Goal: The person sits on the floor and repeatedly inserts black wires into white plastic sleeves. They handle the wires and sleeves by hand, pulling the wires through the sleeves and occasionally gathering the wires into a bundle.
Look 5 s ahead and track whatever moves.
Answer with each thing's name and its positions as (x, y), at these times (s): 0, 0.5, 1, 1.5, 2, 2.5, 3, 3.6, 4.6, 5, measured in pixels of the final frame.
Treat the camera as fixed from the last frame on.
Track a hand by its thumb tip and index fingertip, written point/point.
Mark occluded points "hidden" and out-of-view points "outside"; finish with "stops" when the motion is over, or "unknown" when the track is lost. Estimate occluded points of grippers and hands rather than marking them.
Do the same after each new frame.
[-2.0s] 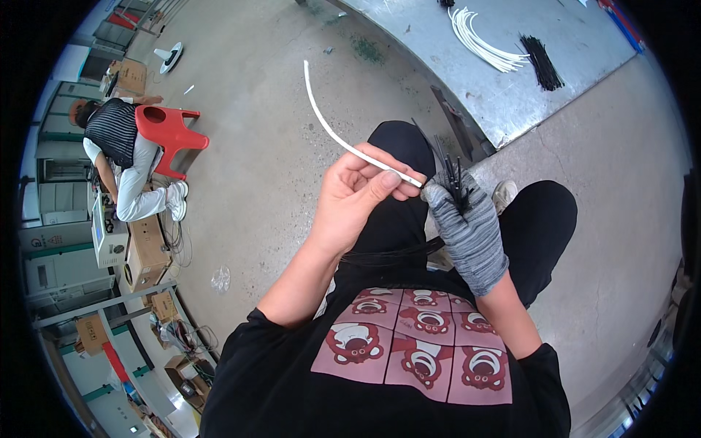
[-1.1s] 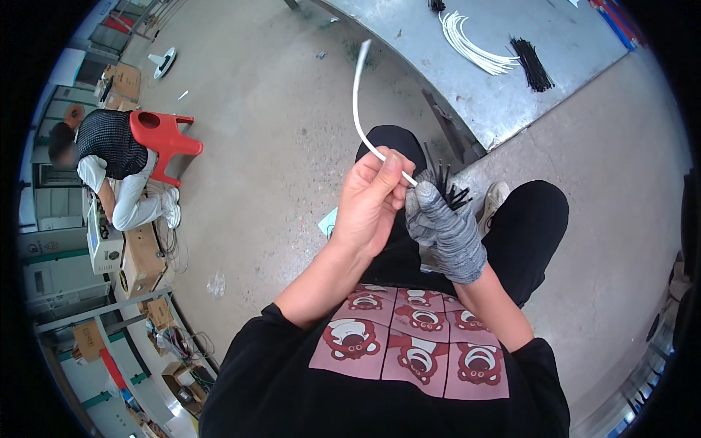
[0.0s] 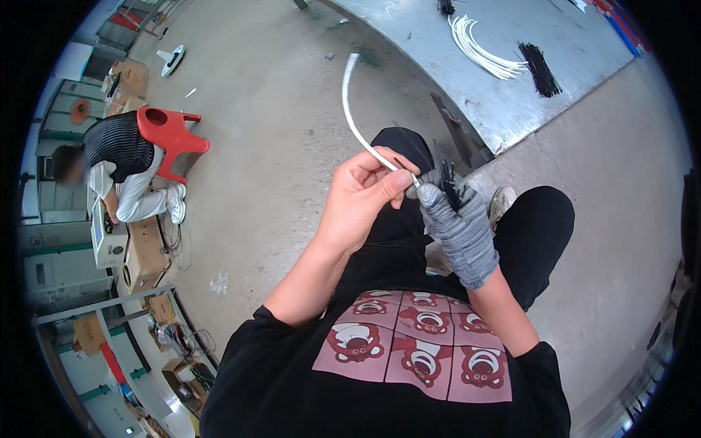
white plastic sleeve: (356, 132) (332, 125) (338, 123) (359, 142) (374, 134) (282, 118) (347, 131) (360, 148) (346, 118) (347, 101)
bundle of black wires: (450, 189) (453, 197) (450, 199) (451, 197) (448, 183) (467, 201) (445, 185) (455, 190) (468, 194) (447, 192)
left hand: (405, 171)/(409, 167) (382, 160)/(393, 158) (391, 177)/(396, 174) (382, 157)/(407, 171) (406, 163)/(419, 165) (305, 121)/(314, 118) (381, 159)/(385, 154) (392, 171)/(396, 166) (371, 129)/(374, 131) (413, 155)/(417, 134)
right hand: (420, 189)/(417, 189) (421, 195)/(419, 199) (417, 202)/(418, 198) (419, 198)/(418, 198) (413, 181)/(409, 190) (436, 191)/(430, 208) (412, 182)/(406, 199) (424, 181)/(411, 193) (438, 181)/(419, 164) (414, 194)/(402, 200)

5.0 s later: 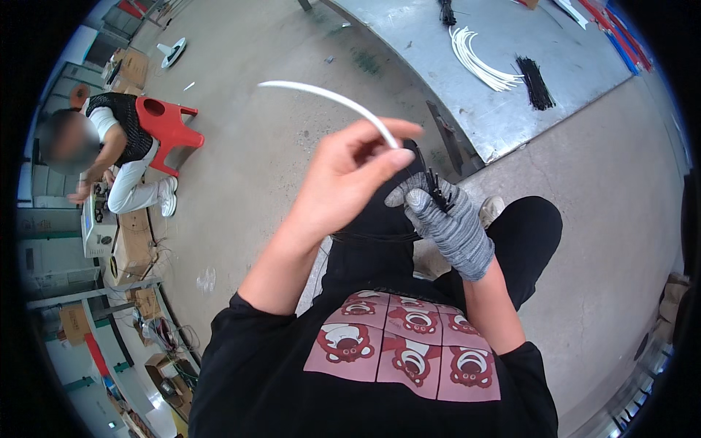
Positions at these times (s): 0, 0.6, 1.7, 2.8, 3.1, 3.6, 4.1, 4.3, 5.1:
white plastic sleeve: (348, 102) (335, 136) (313, 173) (389, 133) (314, 115) (343, 158) (365, 121) (330, 121) (343, 109)
bundle of black wires: (438, 195) (456, 195) (443, 201) (445, 185) (458, 198) (436, 186) (437, 184) (438, 188) (435, 191)
left hand: (408, 157)/(412, 137) (379, 158)/(383, 148) (392, 178)/(385, 162) (423, 169)/(424, 168) (354, 129)/(357, 140) (410, 182)/(411, 179) (401, 163)/(401, 167) (381, 148)/(386, 153) (389, 161)/(390, 168)
right hand: (407, 195)/(395, 200) (425, 188)/(417, 192) (418, 198)/(420, 182) (425, 184)/(413, 193) (437, 190)/(427, 202) (415, 186)/(404, 192) (413, 183)/(410, 191) (411, 188)/(407, 194) (409, 191)/(408, 186)

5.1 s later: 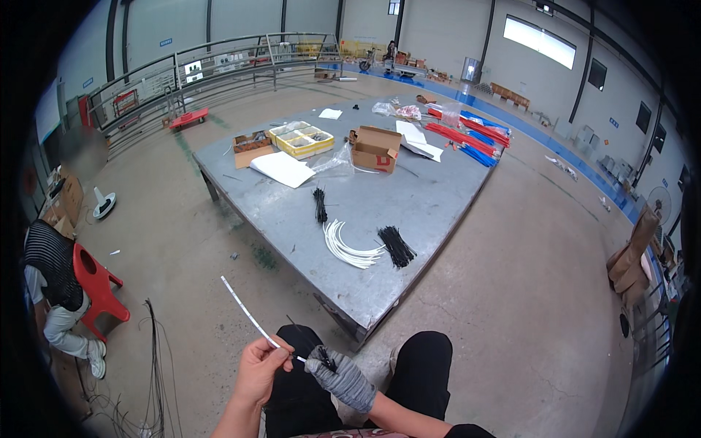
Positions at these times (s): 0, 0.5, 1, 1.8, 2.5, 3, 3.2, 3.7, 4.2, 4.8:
white plastic sleeve: (251, 318) (264, 326) (262, 342) (272, 321) (258, 321) (266, 332) (263, 319) (253, 316) (305, 324) (252, 328)
left hand: (286, 348)/(288, 352) (293, 341)/(295, 340) (300, 351)/(303, 354) (289, 348)/(288, 345) (278, 343)/(278, 340) (293, 352)/(292, 354) (295, 345)/(294, 347) (276, 331)/(277, 331) (307, 357)/(310, 353) (278, 345)/(282, 341)

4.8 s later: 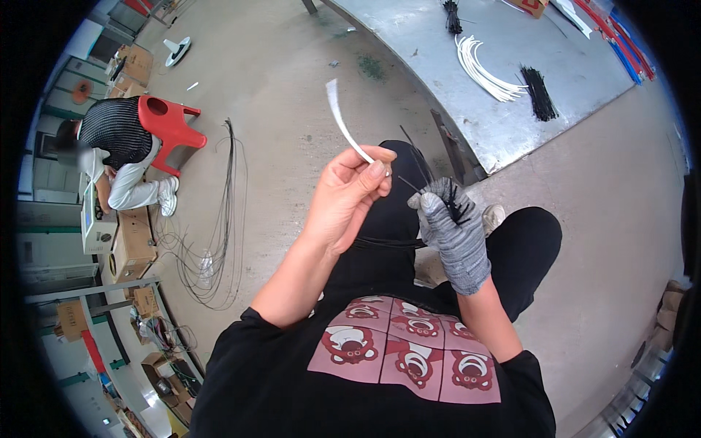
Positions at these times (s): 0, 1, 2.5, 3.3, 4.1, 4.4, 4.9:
white plastic sleeve: (348, 135) (330, 153) (385, 147) (364, 150) (351, 138) (348, 141) (354, 146)
left hand: (383, 166)/(389, 160) (387, 182)/(383, 173) (408, 183)/(409, 184) (404, 186)/(410, 180) (382, 163)/(395, 155) (388, 171)/(399, 163) (389, 173)/(396, 174)

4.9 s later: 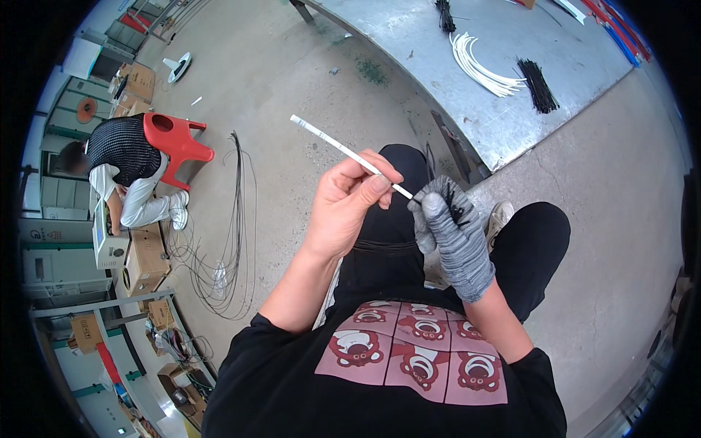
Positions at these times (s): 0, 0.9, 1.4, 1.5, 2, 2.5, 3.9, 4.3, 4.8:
white plastic sleeve: (350, 153) (371, 161) (404, 161) (398, 156) (362, 144) (348, 145) (352, 130) (354, 149) (390, 181)
bundle of black wires: (452, 208) (438, 204) (441, 196) (441, 199) (434, 209) (441, 214) (444, 210) (441, 215) (446, 212)
left hand: (386, 178)/(393, 178) (401, 181)/(407, 187) (407, 194)/(412, 188) (404, 196)/(409, 192) (370, 166)/(377, 158) (352, 170)/(372, 154) (379, 163)/(383, 158) (388, 179)/(389, 171) (401, 206)/(403, 209)
right hand: (421, 199)/(416, 211) (407, 197)/(403, 201) (417, 187)/(405, 200) (414, 194)/(404, 208) (404, 206)/(399, 219) (405, 204)/(403, 212) (413, 201)/(407, 226) (456, 172)/(437, 177) (467, 175)/(448, 176)

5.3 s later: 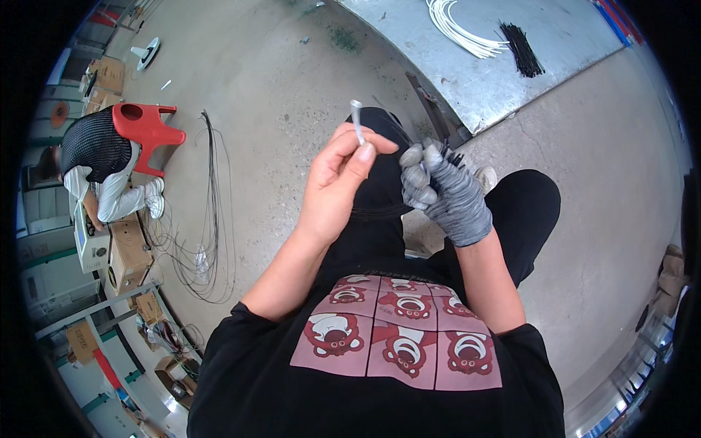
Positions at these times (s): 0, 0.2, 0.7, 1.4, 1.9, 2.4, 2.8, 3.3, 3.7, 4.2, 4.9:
white plastic sleeve: (358, 127) (392, 116) (396, 126) (344, 143) (339, 155) (341, 110) (433, 141) (456, 146) (367, 101) (441, 130) (474, 166)
bundle of black wires: (447, 162) (431, 171) (415, 177) (421, 173) (424, 180) (426, 169) (446, 169) (455, 168) (471, 174) (496, 172) (509, 184)
black wires with white sleeves: hidden hidden hidden hidden (397, 164) (389, 171) (397, 134) (420, 128) (351, 109) (420, 214) (455, 233)
left hand: (370, 146)/(388, 146) (392, 155)/(401, 143) (398, 167)/(399, 158) (360, 163)/(379, 163) (356, 167)/(374, 169) (363, 123)/(379, 118) (417, 157)/(422, 155) (436, 160)/(431, 159) (376, 126)/(391, 132) (441, 156)/(450, 166) (476, 185)/(484, 196)
right hand: (436, 146)/(407, 160) (402, 166)/(387, 160) (384, 178)/(373, 157) (392, 182)/(376, 183) (397, 179)/(378, 189) (419, 149)/(385, 149) (463, 138)/(435, 120) (465, 140)/(439, 127) (527, 138)/(509, 145) (512, 145)/(508, 165) (517, 184)/(510, 184)

